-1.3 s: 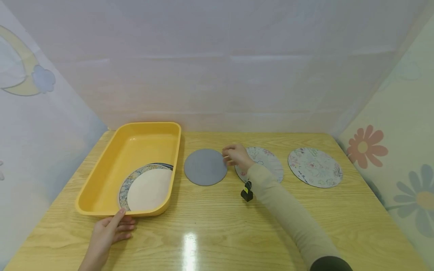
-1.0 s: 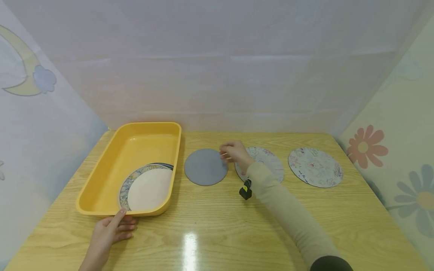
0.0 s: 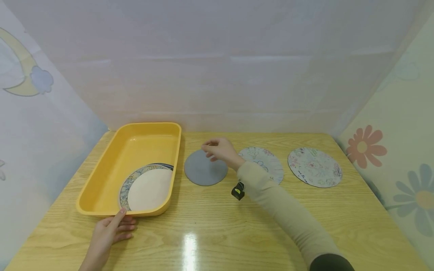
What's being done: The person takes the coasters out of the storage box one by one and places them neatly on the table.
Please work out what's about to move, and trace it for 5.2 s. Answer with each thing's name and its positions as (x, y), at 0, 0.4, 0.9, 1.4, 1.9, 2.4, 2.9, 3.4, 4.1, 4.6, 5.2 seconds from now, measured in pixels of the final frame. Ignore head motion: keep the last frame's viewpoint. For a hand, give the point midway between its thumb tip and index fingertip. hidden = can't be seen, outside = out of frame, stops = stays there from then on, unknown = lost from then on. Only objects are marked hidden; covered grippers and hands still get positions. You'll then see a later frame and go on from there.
right hand: (206, 147) (198, 147) (184, 148) (172, 149) (160, 156) (156, 160) (156, 166) (155, 168) (160, 172) (161, 171) (157, 169)

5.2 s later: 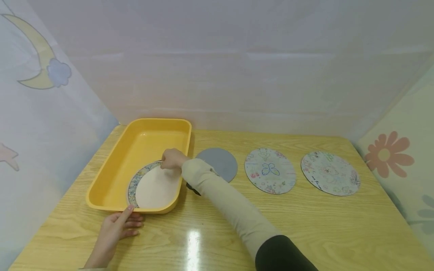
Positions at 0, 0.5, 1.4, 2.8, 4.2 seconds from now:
cream round coaster: (157, 187) (157, 186) (157, 186) (151, 181) (154, 168)
right hand: (166, 167) (168, 168) (160, 165) (154, 157) (160, 146)

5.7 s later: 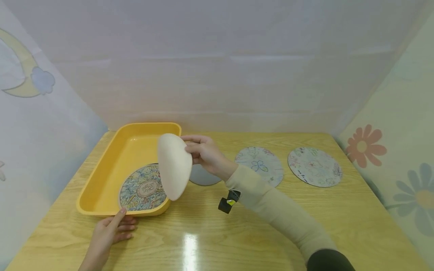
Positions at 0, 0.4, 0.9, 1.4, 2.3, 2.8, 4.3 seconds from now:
cream round coaster: hidden (184, 167) (196, 172) (207, 181) (231, 189) (243, 193) (284, 196)

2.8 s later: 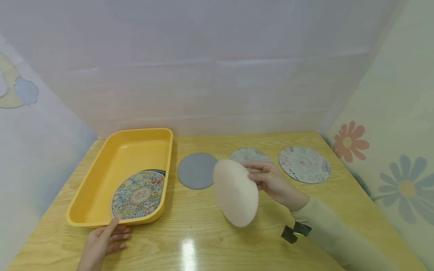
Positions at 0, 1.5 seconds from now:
cream round coaster: (235, 193) (275, 193)
right hand: (247, 171) (293, 174)

